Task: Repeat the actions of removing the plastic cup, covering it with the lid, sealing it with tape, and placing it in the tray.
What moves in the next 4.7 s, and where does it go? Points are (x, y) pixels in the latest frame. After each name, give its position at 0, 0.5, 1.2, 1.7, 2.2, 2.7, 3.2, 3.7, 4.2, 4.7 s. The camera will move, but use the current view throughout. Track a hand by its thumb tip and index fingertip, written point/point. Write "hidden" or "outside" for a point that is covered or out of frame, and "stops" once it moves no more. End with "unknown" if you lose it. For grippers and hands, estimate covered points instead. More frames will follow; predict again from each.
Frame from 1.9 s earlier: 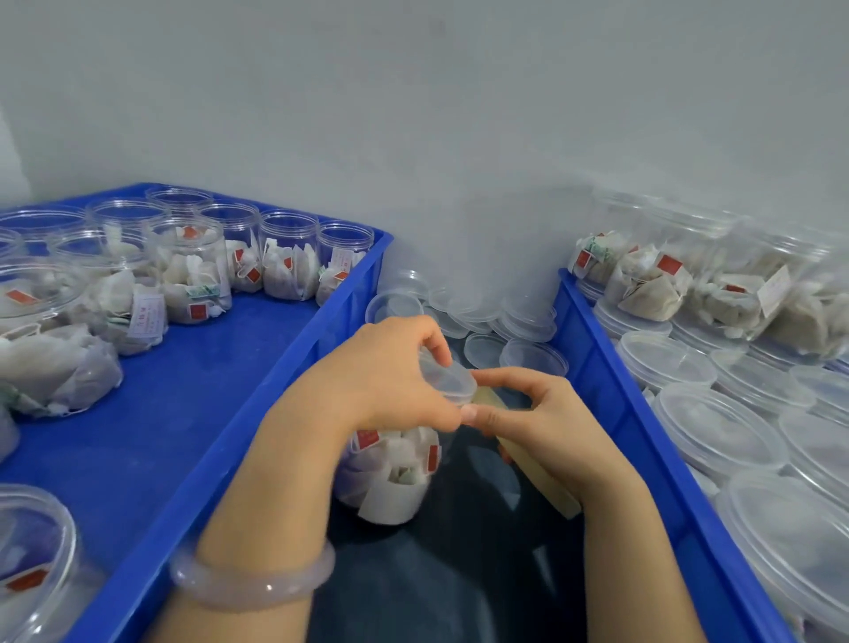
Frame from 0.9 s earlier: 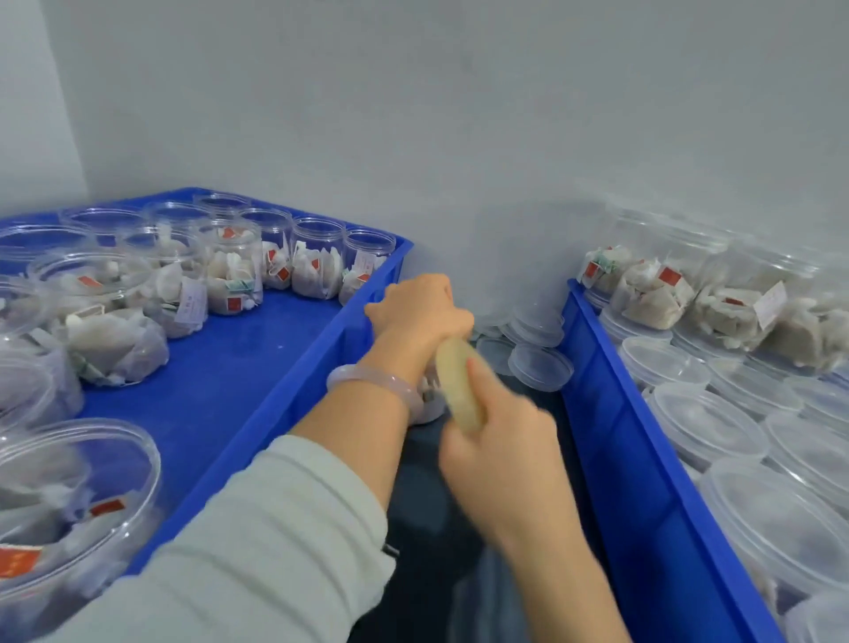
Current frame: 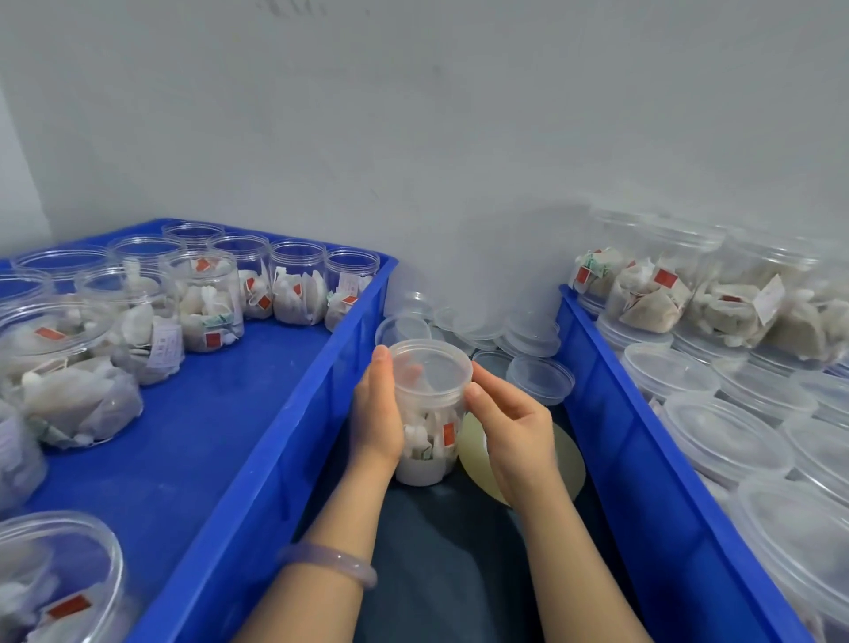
clear lidded jar of tea bags: (427, 414) (430, 415) (432, 415) (439, 426) (425, 435) outside outside outside hidden hidden
left hand: (377, 344)/(417, 355) (382, 350)/(422, 355) (381, 349)/(426, 359) (407, 350)/(440, 354) (411, 347)/(434, 340) outside outside outside (428, 289)/(427, 271) (343, 286)/(350, 247)
right hand: (462, 389)/(462, 361) (474, 395)/(469, 390) (466, 408)/(472, 406) (493, 354)/(477, 358) (477, 364)/(447, 351) outside outside outside (433, 283)/(436, 254) (334, 313)/(332, 289)

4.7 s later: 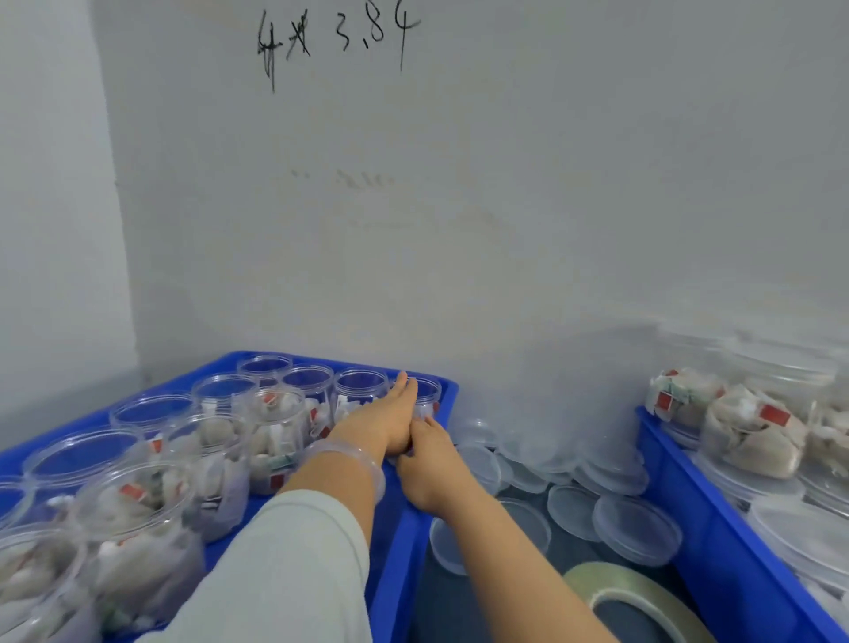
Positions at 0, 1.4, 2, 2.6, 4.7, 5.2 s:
clear plastic jar of tea bags: (421, 406) (541, 639) outside outside hidden hidden
round translucent plastic lid: (454, 545) hidden (511, 460) (555, 494) (515, 549) (515, 553)
left hand: (408, 423)/(413, 379) (478, 528)/(488, 541) (521, 466)/(529, 467) (506, 480)/(528, 493) unknown
right hand: (403, 457)/(398, 427) outside/(549, 576) outside/(590, 582) (547, 566)/(611, 434) (480, 618)/(476, 522) (471, 624)/(478, 532)

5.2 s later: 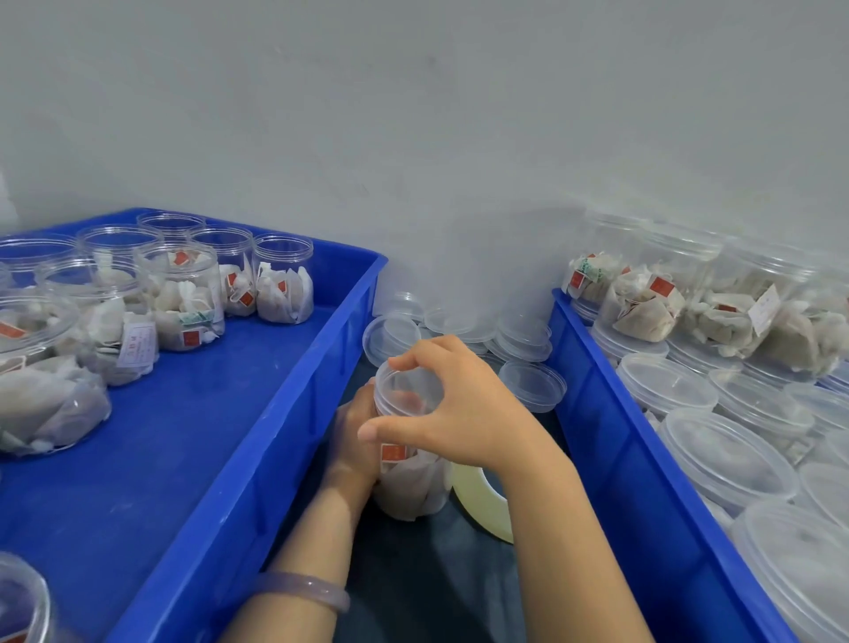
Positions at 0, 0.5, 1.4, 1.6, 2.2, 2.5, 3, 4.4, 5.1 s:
roll of clear yellowish tape: (504, 491) (504, 491) (504, 491) (504, 491) (504, 491) (504, 491) (520, 464) (508, 464) (509, 467)
clear plastic jar of tea bags: hidden (415, 444) (414, 447) (414, 447) (412, 446) (414, 425) (420, 396) stops
round translucent plastic lid: (413, 386) (416, 386) (416, 389) (414, 388) (415, 389) (418, 378) (424, 359) stops
right hand: (358, 430)/(378, 366) (381, 429)/(372, 376) (361, 434)/(368, 370) (354, 416)/(377, 360) (369, 418)/(408, 346) (386, 409)/(464, 332) (484, 478)/(495, 468) (480, 484)/(480, 461) (479, 490)/(476, 463)

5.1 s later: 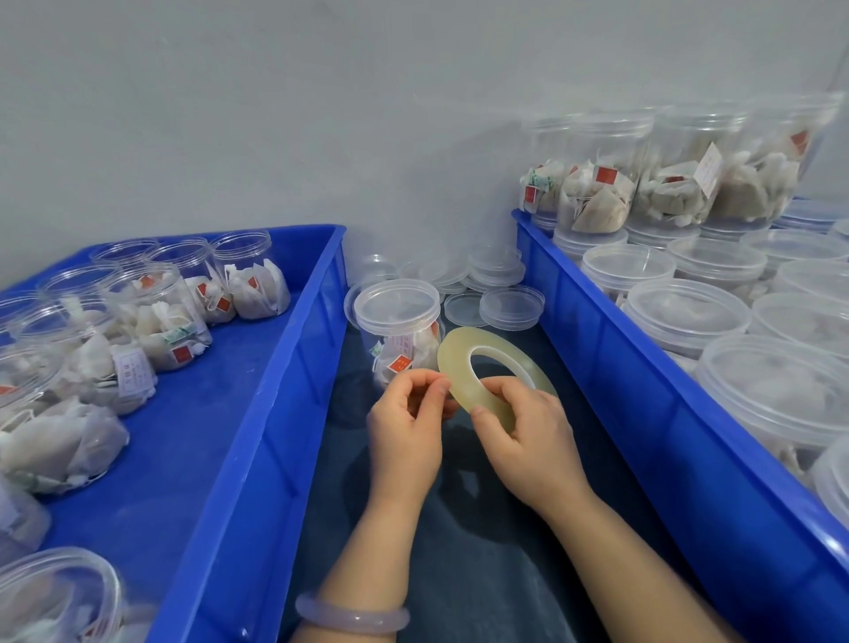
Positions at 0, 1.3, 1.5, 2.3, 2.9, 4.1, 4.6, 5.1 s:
roll of clear yellowish tape: (497, 379) (495, 386) (499, 382) (518, 374) (492, 329) (470, 326) (499, 341) (484, 322)
clear plastic jar of tea bags: (399, 338) (399, 338) (399, 338) (399, 338) (399, 338) (402, 344) (390, 359) (419, 361)
round translucent plastic lid: (397, 305) (397, 305) (397, 305) (397, 305) (397, 305) (394, 303) (362, 306) (405, 309)
left hand: (441, 383)/(451, 383) (437, 382)/(447, 387) (442, 383)/(450, 392) (446, 381)/(458, 381) (411, 349)/(410, 340) (433, 324)/(396, 301) (377, 313)/(352, 295) (429, 315)/(394, 297)
right hand: (474, 405)/(469, 386) (470, 402)/(469, 379) (476, 397)/(476, 381) (476, 374)/(496, 353) (456, 337)/(460, 346) (425, 322)/(433, 327) (463, 303)/(467, 303) (444, 324)/(450, 338)

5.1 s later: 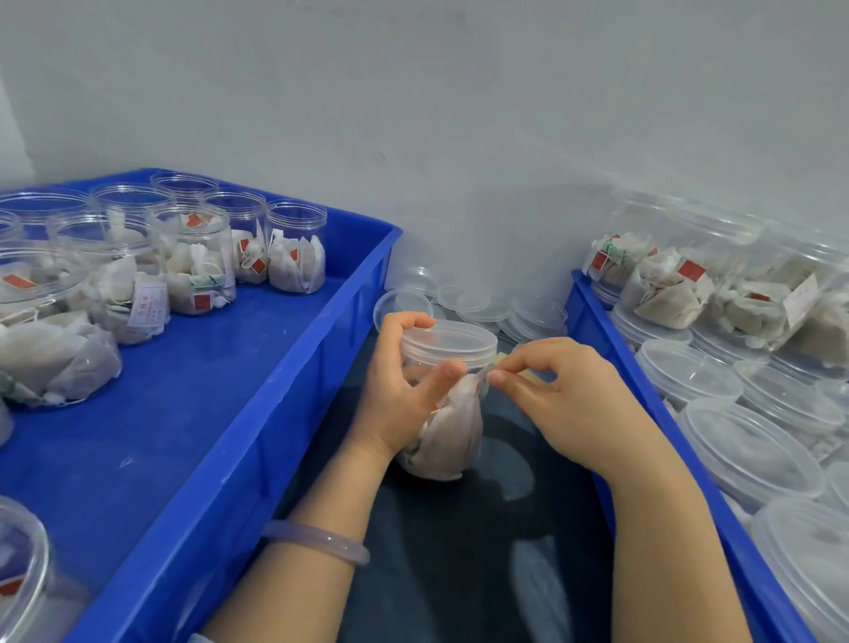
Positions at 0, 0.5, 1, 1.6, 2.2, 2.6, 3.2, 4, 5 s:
roll of clear yellowish tape: (537, 391) (533, 389) (547, 405) (585, 445) (520, 439) (571, 438) (553, 430) (562, 449) (577, 439)
clear plastic jar of tea bags: (444, 402) (448, 402) (437, 408) (458, 423) (435, 409) (435, 419) (458, 391) (427, 427) (452, 432)
round translucent plastic lid: (448, 342) (454, 345) (449, 346) (478, 342) (446, 339) (452, 346) (466, 332) (460, 368) (465, 370)
left hand: (477, 361)/(439, 323) (502, 381)/(443, 326) (468, 366)/(441, 329) (485, 361)/(477, 315) (468, 346)/(442, 301) (475, 352)/(461, 312) (514, 375)/(460, 273) (492, 412)/(486, 324) (480, 411)/(476, 311)
right hand: (483, 370)/(487, 390) (480, 373)/(487, 396) (484, 368)/(488, 372) (532, 372)/(500, 329) (476, 400)/(482, 329) (495, 360)/(493, 335) (470, 361)/(472, 325) (488, 439)/(481, 356) (499, 405)/(505, 349)

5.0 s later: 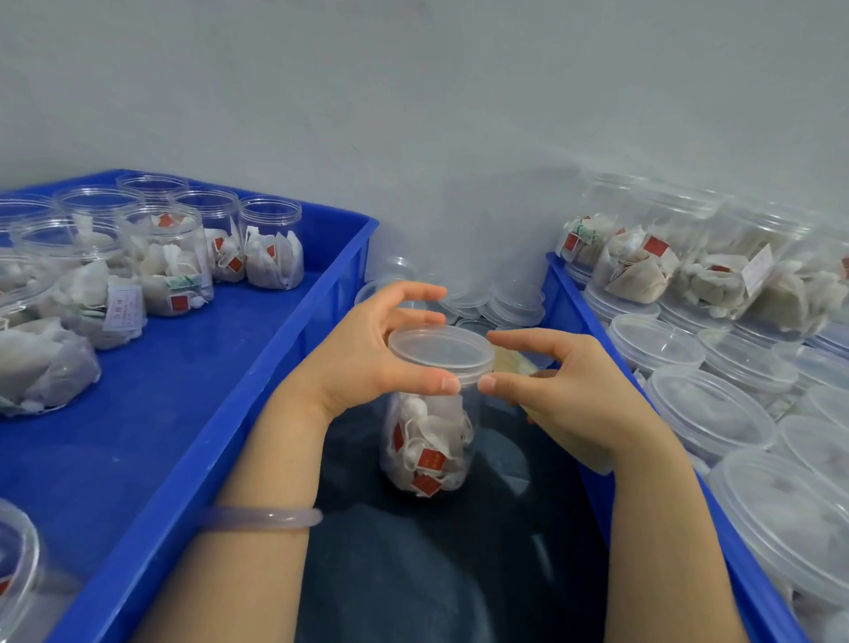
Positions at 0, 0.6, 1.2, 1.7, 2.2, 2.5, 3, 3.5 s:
roll of clear yellowish tape: (547, 408) (513, 418) (499, 390) (511, 455) stops
clear plastic jar of tea bags: (432, 412) (422, 414) (435, 393) (423, 370) (417, 370) (417, 369) (421, 372) (409, 389)
round translucent plastic lid: (440, 351) (455, 357) (442, 337) (432, 323) (422, 325) (421, 327) (431, 333) (419, 335)
left hand: (457, 390)/(450, 295) (461, 408)/(469, 332) (465, 362)/(462, 328) (431, 241)/(418, 243) (362, 331)/(395, 324) (361, 330)/(398, 321) (379, 325)/(410, 332) (412, 286)/(411, 308)
right hand: (475, 383)/(479, 330) (452, 414)/(463, 314) (484, 413)/(473, 381) (430, 414)/(462, 395) (454, 358)/(456, 345) (466, 357)/(456, 363) (488, 331)/(475, 327) (447, 282)/(434, 291)

